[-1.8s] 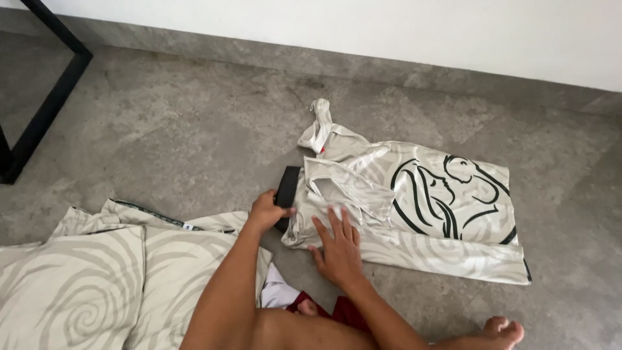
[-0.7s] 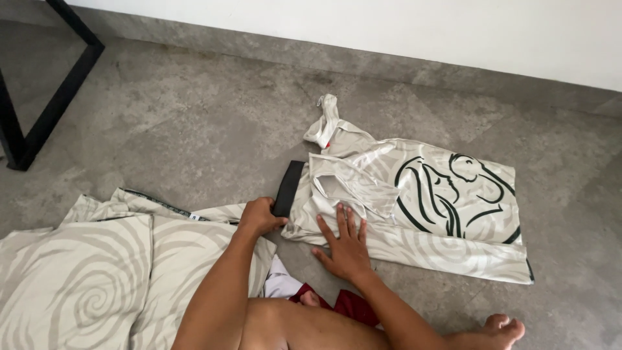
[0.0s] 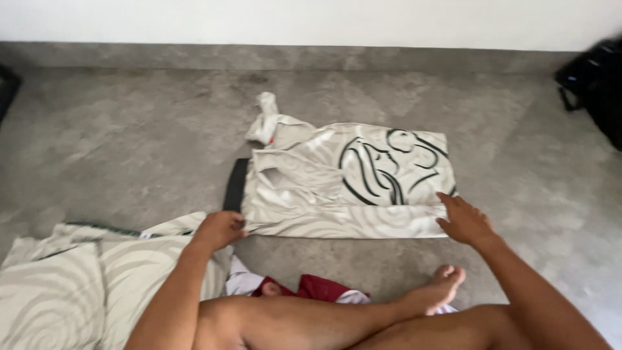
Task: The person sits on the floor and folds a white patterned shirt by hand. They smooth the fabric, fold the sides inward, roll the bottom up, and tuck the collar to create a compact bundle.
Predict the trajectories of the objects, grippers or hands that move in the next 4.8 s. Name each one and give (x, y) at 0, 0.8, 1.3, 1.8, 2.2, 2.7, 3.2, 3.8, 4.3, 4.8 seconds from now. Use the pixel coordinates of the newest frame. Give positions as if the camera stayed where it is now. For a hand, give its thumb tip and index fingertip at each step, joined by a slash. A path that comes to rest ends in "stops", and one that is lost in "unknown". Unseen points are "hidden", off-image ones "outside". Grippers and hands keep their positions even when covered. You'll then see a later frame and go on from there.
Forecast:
left hand: (245, 234)/(242, 222) (247, 230)/(241, 223) (244, 235)/(239, 231) (251, 231)/(244, 228) (254, 224)/(250, 219) (245, 244)/(241, 244) (245, 238)/(240, 243) (251, 239)/(242, 245) (247, 244)/(235, 231) (249, 240)/(237, 244)
right hand: (439, 222)/(438, 195) (461, 233)/(464, 229) (461, 231)/(464, 230) (463, 231)/(469, 236) (467, 232)/(473, 235) (461, 231)/(478, 239) (470, 233)/(488, 240) (464, 227)/(480, 237) (458, 222)/(468, 222) (376, 260)/(362, 230)

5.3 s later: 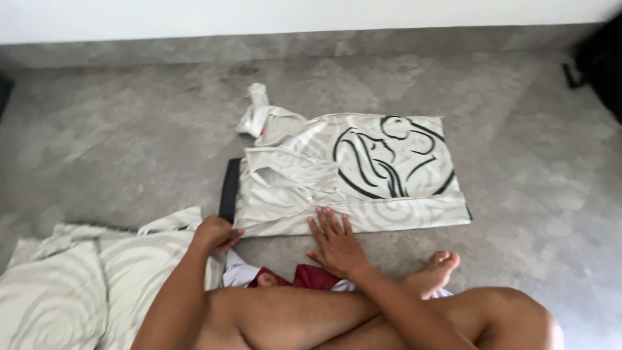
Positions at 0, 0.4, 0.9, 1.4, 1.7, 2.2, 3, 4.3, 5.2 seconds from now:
left hand: (241, 233)/(236, 237) (238, 230)/(232, 241) (240, 231)/(234, 236) (252, 228)/(241, 232) (271, 224)/(268, 228) (275, 227)/(266, 228) (283, 213)/(279, 194) (287, 224)/(282, 214) (276, 224)/(278, 220)
right hand: (306, 252)/(309, 221) (367, 222)/(383, 197) (416, 202)/(443, 193) (322, 196)/(318, 180) (317, 184)/(316, 182) (401, 188)/(396, 193) (422, 211)/(417, 188) (445, 201)/(447, 200) (453, 211)/(471, 184)

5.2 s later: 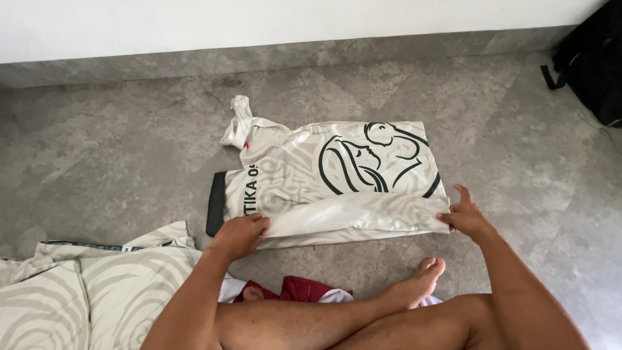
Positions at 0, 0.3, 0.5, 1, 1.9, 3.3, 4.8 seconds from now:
left hand: (259, 239)/(261, 234) (245, 234)/(252, 220) (240, 235)/(244, 224) (222, 245)/(226, 247) (221, 254)/(214, 245) (275, 220)/(269, 215) (232, 244)/(219, 252)
right hand: (437, 216)/(454, 189) (447, 203)/(461, 187) (449, 208)/(460, 187) (444, 219)/(463, 191) (456, 228)/(474, 203) (441, 207)/(449, 192) (445, 219)/(452, 218)

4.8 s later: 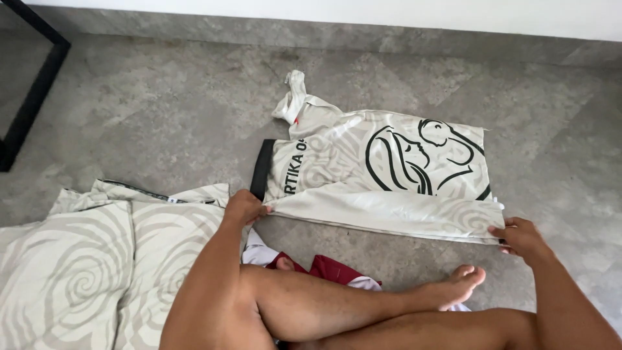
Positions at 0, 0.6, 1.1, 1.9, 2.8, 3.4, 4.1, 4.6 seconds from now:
white patterned shirt with black collar: (375, 172) (375, 173) (375, 175) (376, 194) (376, 193) (372, 185) (368, 181) (372, 190)
left hand: (272, 211)/(259, 216) (272, 207)/(262, 212) (268, 208)/(262, 215) (260, 233)/(254, 239) (272, 162)/(255, 152) (269, 162)/(266, 158) (262, 157)/(265, 152) (262, 166)/(262, 160)
right hand: (489, 228)/(495, 228) (489, 230)/(499, 235) (492, 234)/(499, 241) (501, 258)/(507, 260) (454, 208)/(454, 191) (299, 143)/(285, 129) (306, 111)/(314, 95) (402, 151)/(402, 128)

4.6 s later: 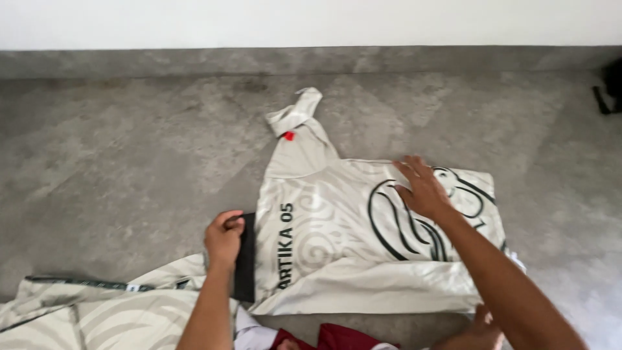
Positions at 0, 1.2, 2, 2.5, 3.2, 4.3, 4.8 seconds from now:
white patterned shirt with black collar: (371, 235) (375, 232) (381, 235) (388, 255) (385, 256) (398, 267) (393, 269)
left hand: (242, 221)/(240, 213) (283, 163)/(266, 161) (269, 162)/(267, 165) (274, 229)/(270, 225) (272, 244)/(268, 237) (345, 261)/(347, 249) (289, 246)/(280, 237)
right hand: (398, 188)/(394, 163) (479, 178)/(473, 167) (493, 189)/(492, 183) (491, 233)/(487, 223) (499, 243)/(497, 237) (411, 275)/(390, 231) (362, 307)/(344, 297)

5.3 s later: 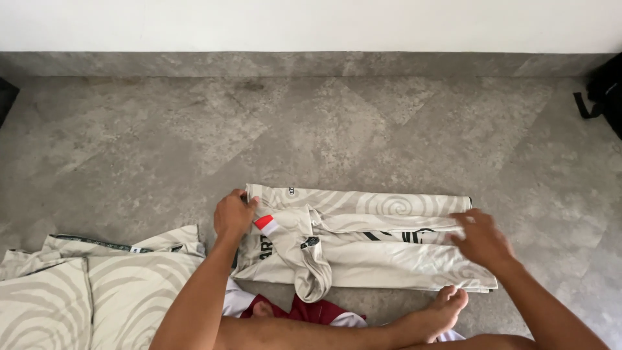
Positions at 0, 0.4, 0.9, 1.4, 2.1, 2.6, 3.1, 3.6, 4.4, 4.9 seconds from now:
left hand: (255, 200)/(244, 197) (251, 189)/(243, 182) (250, 189)/(249, 183) (310, 227)/(309, 208) (301, 253)/(301, 251) (303, 228)/(295, 200) (265, 196)/(255, 180) (251, 186)/(245, 183) (246, 188)/(240, 181) (304, 226)/(293, 193)
right hand: (451, 237)/(451, 219) (463, 216)/(474, 207) (462, 221)/(471, 204) (458, 235)/(461, 230) (464, 244)/(464, 239) (439, 229)/(436, 209) (440, 221)/(450, 199) (436, 220)/(446, 197) (436, 219)/(448, 196) (433, 224)/(434, 202)

